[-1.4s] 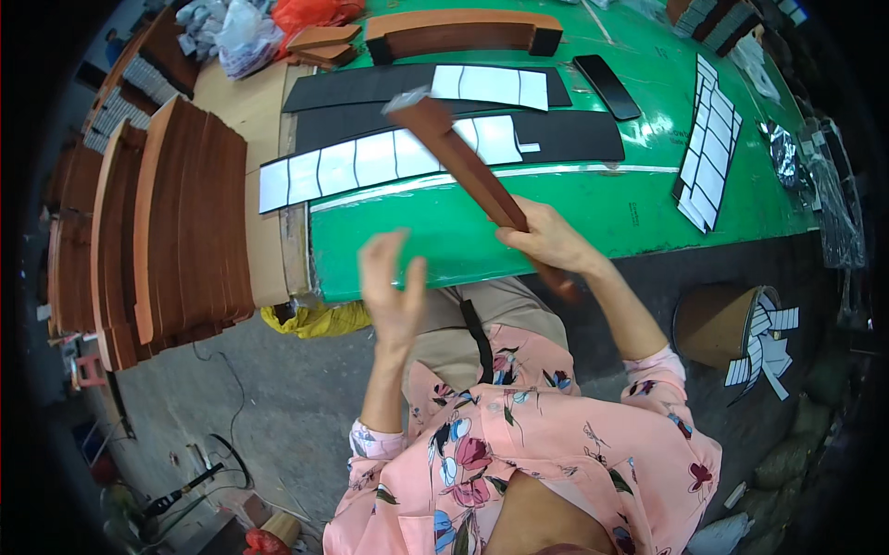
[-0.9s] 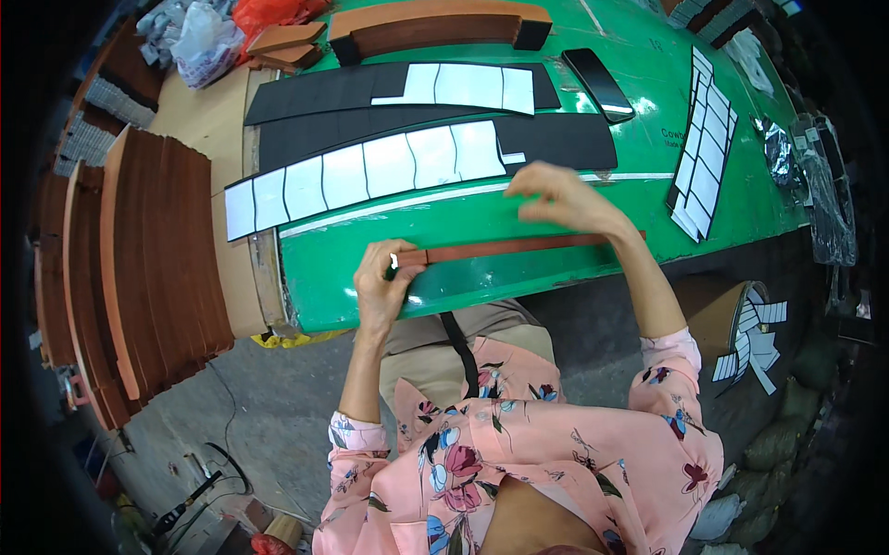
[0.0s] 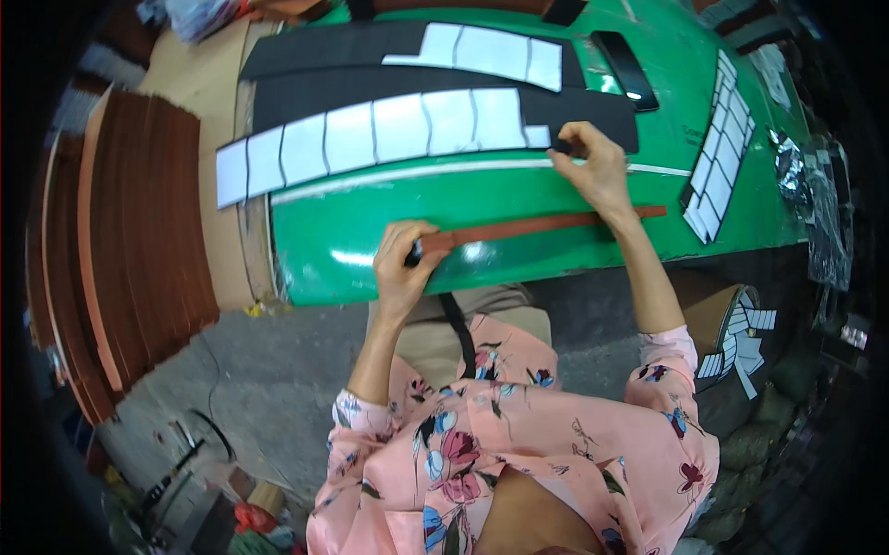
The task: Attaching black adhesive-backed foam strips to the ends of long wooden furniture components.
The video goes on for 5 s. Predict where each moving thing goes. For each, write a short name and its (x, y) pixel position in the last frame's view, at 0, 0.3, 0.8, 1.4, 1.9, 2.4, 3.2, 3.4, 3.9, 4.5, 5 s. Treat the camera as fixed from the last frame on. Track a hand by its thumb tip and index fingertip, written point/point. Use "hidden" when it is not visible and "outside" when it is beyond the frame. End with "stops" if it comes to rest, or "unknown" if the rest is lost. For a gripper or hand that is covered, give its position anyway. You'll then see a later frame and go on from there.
long reddish-brown wooden component: (542, 223) (541, 224) (535, 227) (534, 227) (536, 226) (538, 225) (560, 222) (556, 222) (546, 225) (540, 219) (466, 230)
small black adhesive foam strip: (563, 144) (490, 227) (450, 244) (445, 243) (444, 244) (442, 244) (456, 243) (446, 242) (435, 241) (441, 237) (333, 243)
small black adhesive foam strip: hidden hidden hidden hidden hidden hidden hidden hidden (438, 49) (406, 45) (542, 133)
right hand: (555, 154)/(565, 140) (493, 232)/(492, 209) (449, 256)/(453, 228) (444, 254)/(453, 229) (443, 257)/(452, 232) (445, 256)/(447, 223) (456, 247)/(454, 227) (504, 208)/(495, 187) (444, 62)/(435, 59) (423, 48)/(424, 46) (546, 137)/(530, 140)

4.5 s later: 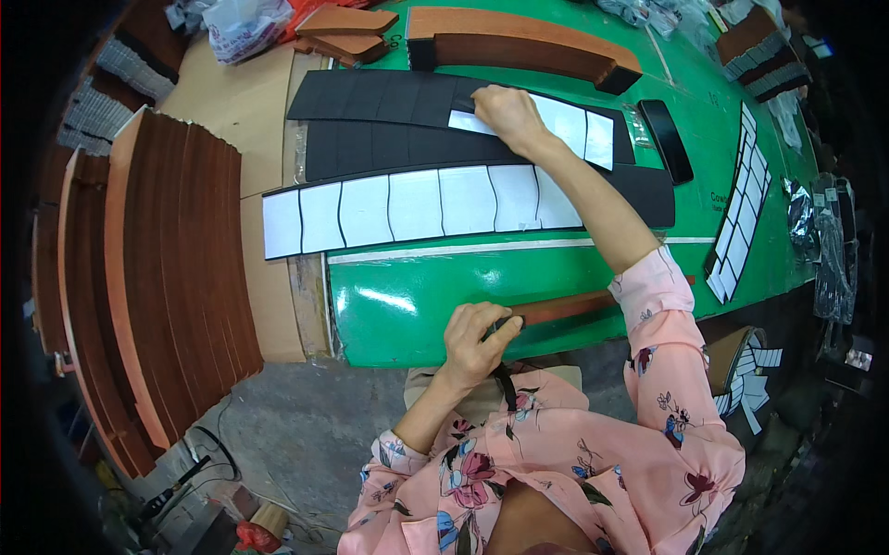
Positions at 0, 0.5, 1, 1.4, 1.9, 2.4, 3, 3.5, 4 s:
long reddish-brown wooden component: (594, 301) (525, 305) (530, 311) (525, 304) (523, 305) (522, 305) (525, 305) (529, 307) (518, 306)
small black adhesive foam strip: (511, 319) (406, 320) (397, 330) stops
small black adhesive foam strip: (464, 104) (599, 219) (646, 290) (628, 295) (617, 296) stops
left hand: (514, 329)/(519, 320) (393, 322)/(395, 310) (558, 325)/(565, 305) (602, 302)/(602, 286) (601, 303)/(601, 291) (599, 303)/(600, 291) (603, 302)/(603, 289) (604, 302)/(610, 292) (596, 309)/(615, 292)
right hand: (481, 109)/(481, 107) (604, 223)/(586, 222) (649, 296)/(644, 281) (634, 303)/(637, 287) (625, 302)/(629, 289) (625, 301)/(628, 288) (623, 299)/(626, 288) (629, 299)/(633, 283) (619, 306)/(624, 291)

